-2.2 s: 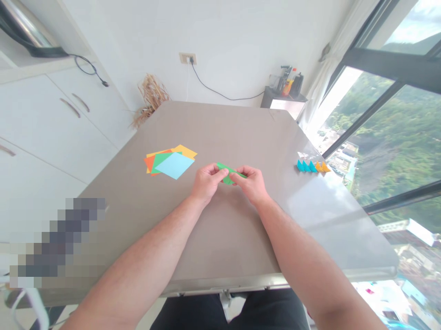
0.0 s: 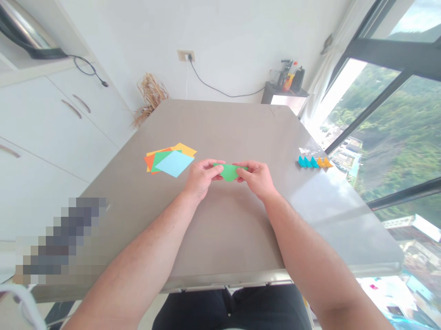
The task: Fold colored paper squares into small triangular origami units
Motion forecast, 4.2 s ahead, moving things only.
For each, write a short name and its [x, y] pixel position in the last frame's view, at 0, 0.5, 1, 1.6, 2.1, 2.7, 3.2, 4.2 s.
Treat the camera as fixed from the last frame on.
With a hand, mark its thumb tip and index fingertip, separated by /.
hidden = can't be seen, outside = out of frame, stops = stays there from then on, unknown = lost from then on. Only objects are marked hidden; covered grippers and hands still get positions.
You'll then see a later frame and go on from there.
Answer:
left hand: [225, 167]/[224, 164] [226, 170]/[225, 166] [220, 170]/[222, 167] [221, 169]/[218, 167] [221, 168]/[217, 167] [228, 170]/[223, 167] [230, 172]/[227, 172] [228, 172]/[227, 174]
right hand: [237, 172]/[232, 167] [236, 171]/[230, 166] [238, 173]/[232, 168] [239, 173]/[233, 170] [239, 175]/[232, 172] [233, 173]/[232, 173] [231, 175]/[232, 176] [229, 174]/[234, 177]

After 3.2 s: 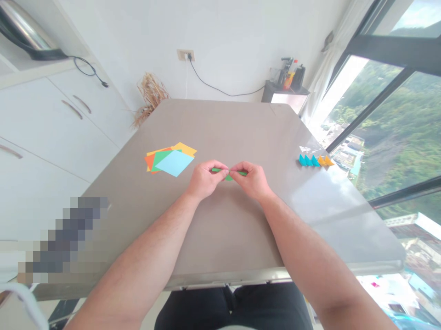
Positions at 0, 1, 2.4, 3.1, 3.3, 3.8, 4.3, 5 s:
left hand: [229, 170]/[227, 170] [227, 170]/[227, 172] [230, 171]/[228, 169] [230, 169]/[226, 168] [232, 172]/[228, 171] [232, 172]/[228, 171] [229, 170]/[224, 172] [225, 162]/[222, 168]

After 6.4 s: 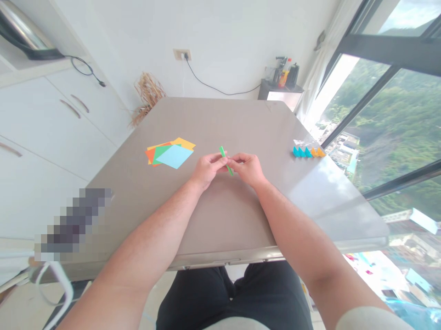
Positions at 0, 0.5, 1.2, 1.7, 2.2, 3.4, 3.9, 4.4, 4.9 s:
folded green paper: [227, 160] [226, 164] [224, 174] [224, 173] [202, 156] [227, 161] [229, 166] stops
left hand: [229, 158]/[229, 155] [229, 158]/[226, 159] [228, 159]/[223, 161] [226, 156]/[223, 162] [202, 143]/[197, 150] [228, 157]/[230, 154] [234, 162]/[231, 162] stops
right hand: [227, 162]/[227, 164] [227, 163]/[228, 168] [227, 168]/[229, 174] [227, 169]/[229, 173] [228, 168]/[231, 174] [227, 164]/[228, 165] stops

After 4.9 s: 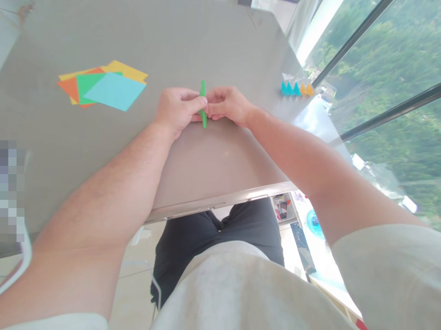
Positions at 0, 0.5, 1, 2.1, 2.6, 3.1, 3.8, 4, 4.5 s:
folded green paper: [203, 105] [203, 104] [208, 104] [203, 92] [202, 92] [201, 97] [198, 96] [189, 84] [189, 95]
left hand: [206, 101]/[205, 100] [208, 102]/[206, 100] [206, 101]/[206, 97] [200, 95]/[202, 89] [198, 91]/[198, 84] [196, 95]/[197, 85] [191, 93]/[195, 85] [182, 85]/[188, 84] [184, 81]/[183, 76]
right hand: [200, 109]/[203, 105] [201, 111]/[206, 104] [201, 103]/[210, 105] [197, 92]/[205, 94] [194, 91]/[202, 92] [204, 95]/[205, 101] [208, 97]/[198, 90] [208, 98]/[196, 80] [198, 99]/[199, 105]

